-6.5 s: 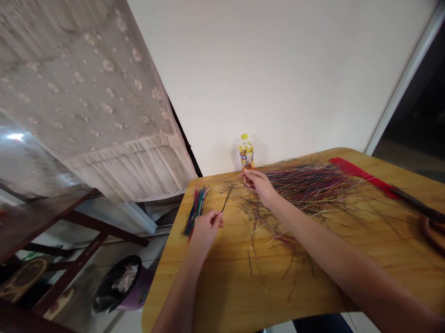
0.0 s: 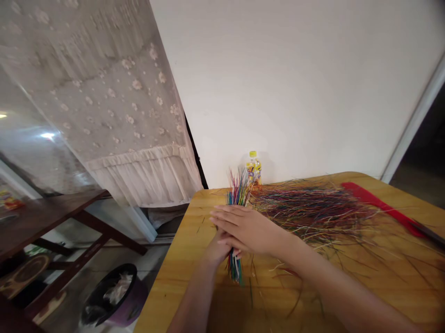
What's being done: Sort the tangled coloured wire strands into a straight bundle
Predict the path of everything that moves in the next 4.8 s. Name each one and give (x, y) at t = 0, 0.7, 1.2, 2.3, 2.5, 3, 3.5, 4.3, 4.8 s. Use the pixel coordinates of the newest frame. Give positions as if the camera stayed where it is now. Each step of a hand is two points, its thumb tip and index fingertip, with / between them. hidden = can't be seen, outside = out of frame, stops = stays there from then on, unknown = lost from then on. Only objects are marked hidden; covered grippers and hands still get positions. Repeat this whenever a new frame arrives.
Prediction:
multicoloured wire bundle: (236, 250) (235, 234) (237, 233) (230, 231) (230, 232) (235, 235) stops
left hand: (240, 232)/(238, 228) (244, 218)/(241, 220) (243, 217)/(242, 214) (224, 208)/(235, 208) (224, 208)/(235, 206) (235, 213)/(240, 209) unknown
right hand: (217, 243)/(207, 224) (232, 210)/(235, 215) (234, 211)/(241, 219) (234, 213)/(231, 201) (233, 221)/(230, 217) (237, 218)/(235, 215) (240, 215)/(235, 202) (243, 205)/(243, 194) (241, 206)/(241, 204)

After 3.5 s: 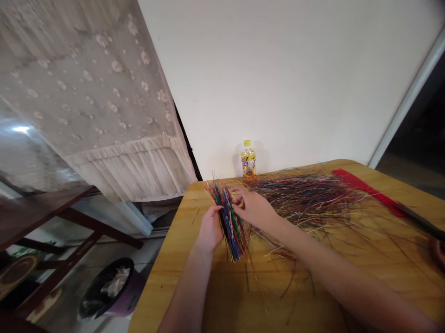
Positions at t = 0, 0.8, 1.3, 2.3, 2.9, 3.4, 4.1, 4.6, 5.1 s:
multicoloured wire bundle: (229, 223) (231, 223) (230, 224) (228, 228) (230, 231) (229, 232) (232, 230) (233, 224) (233, 224)
small bunch of red wires: hidden hidden (239, 207) (235, 211) (240, 199) (243, 197) (253, 185) (264, 171) (263, 171)
right hand: (234, 206)/(230, 193) (238, 195)/(238, 184) (236, 196)/(236, 194) (227, 202)/(231, 203) (229, 203)/(225, 205) (231, 201)/(231, 206) (240, 184)/(242, 188) (251, 169)/(252, 173) (250, 170)/(250, 174)

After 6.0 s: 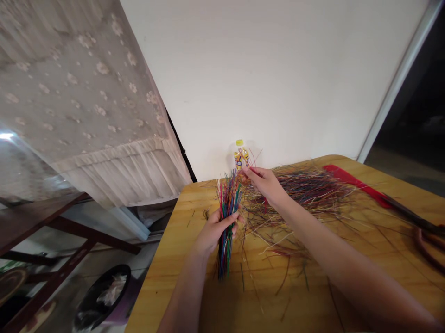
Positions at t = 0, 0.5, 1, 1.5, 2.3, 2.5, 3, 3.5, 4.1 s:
small bunch of red wires: (255, 172) (275, 159) (283, 156) (282, 155) (232, 198) (230, 204) (231, 205) (238, 197) (238, 197)
left hand: (238, 214)/(240, 210) (239, 215)/(240, 212) (236, 213)/(241, 212) (229, 205)/(239, 208) (220, 200)/(227, 203) (216, 201)/(224, 200) (217, 201)/(228, 199) (220, 205)/(228, 202) (223, 206)/(224, 203)
right hand: (243, 167)/(240, 177) (263, 151)/(259, 160) (274, 145)/(266, 155) (275, 145)/(268, 154) (223, 202)/(227, 210) (222, 210)/(223, 217) (223, 213)/(226, 217) (227, 199)/(230, 204) (227, 199)/(230, 204)

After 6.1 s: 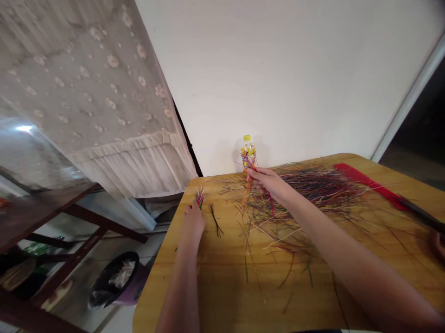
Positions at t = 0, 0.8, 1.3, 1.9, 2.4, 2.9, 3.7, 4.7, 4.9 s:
small bunch of red wires: (260, 174) (243, 188) (271, 158) (277, 153) stops
few orange wires: (248, 188) (233, 195) (236, 204) stops
left hand: (206, 210)/(203, 200) (235, 204)/(234, 205) (237, 208)/(237, 209) (238, 209)/(238, 211) (236, 208)/(236, 209) stops
right hand: (245, 170)/(249, 180) (230, 184)/(229, 196) (260, 152)/(252, 164) (266, 149)/(257, 160) stops

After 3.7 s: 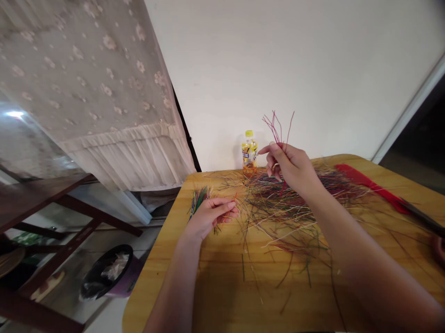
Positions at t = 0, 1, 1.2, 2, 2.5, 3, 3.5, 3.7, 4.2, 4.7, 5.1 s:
small bunch of red wires: (282, 148) (281, 148) (283, 148) (281, 149) (275, 151) (257, 164) (246, 172) (248, 173) (265, 162) (241, 190) (236, 198)
few orange wires: (235, 202) (234, 202) (234, 202) (234, 202) (235, 202) (237, 204) (234, 199) (236, 199) (230, 195) (234, 205) (229, 211)
left hand: (234, 204)/(235, 206) (234, 204)/(235, 206) (234, 204)/(234, 205) (233, 204)/(234, 205) (235, 205)/(235, 206) (237, 209)/(239, 211) (237, 205)/(236, 209) (238, 205)/(237, 208) (233, 199)/(232, 200) (239, 205)/(236, 206) (237, 214)/(233, 211)
right hand: (271, 144)/(259, 154) (270, 145)/(258, 155) (269, 144)/(258, 155) (269, 145)/(258, 155) (266, 149)/(254, 159) (249, 163)/(245, 175) (239, 172)/(235, 184) (239, 171)/(235, 182) (253, 157)/(245, 162) (227, 193)/(232, 205) (224, 204)/(232, 212)

